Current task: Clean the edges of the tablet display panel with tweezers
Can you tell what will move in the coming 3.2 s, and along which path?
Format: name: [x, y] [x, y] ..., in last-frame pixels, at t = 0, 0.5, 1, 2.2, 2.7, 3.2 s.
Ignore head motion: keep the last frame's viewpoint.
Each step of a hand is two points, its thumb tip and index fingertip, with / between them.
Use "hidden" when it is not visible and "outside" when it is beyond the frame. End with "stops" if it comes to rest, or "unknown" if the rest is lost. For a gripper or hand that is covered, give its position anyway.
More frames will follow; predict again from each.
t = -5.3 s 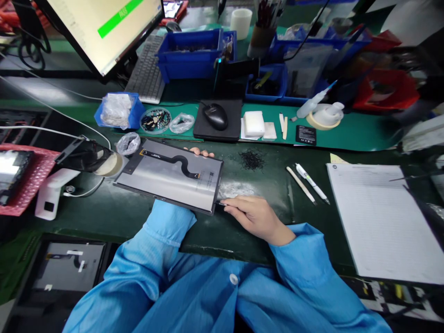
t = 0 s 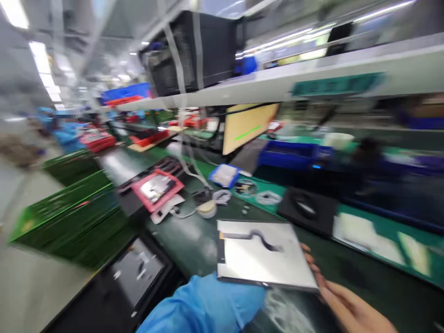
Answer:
silver tablet display panel: hidden [248, 234] [241, 243] [245, 240] stops
small metal tweezers with dark grip: [322, 282] [324, 282] [322, 285] [321, 294] [315, 291] [314, 283]
right hand: [312, 285]/[300, 281] [311, 280]/[307, 264] [320, 285]/[312, 278] [316, 293]/[308, 285] [321, 295]/[307, 289] [320, 290]/[306, 282]

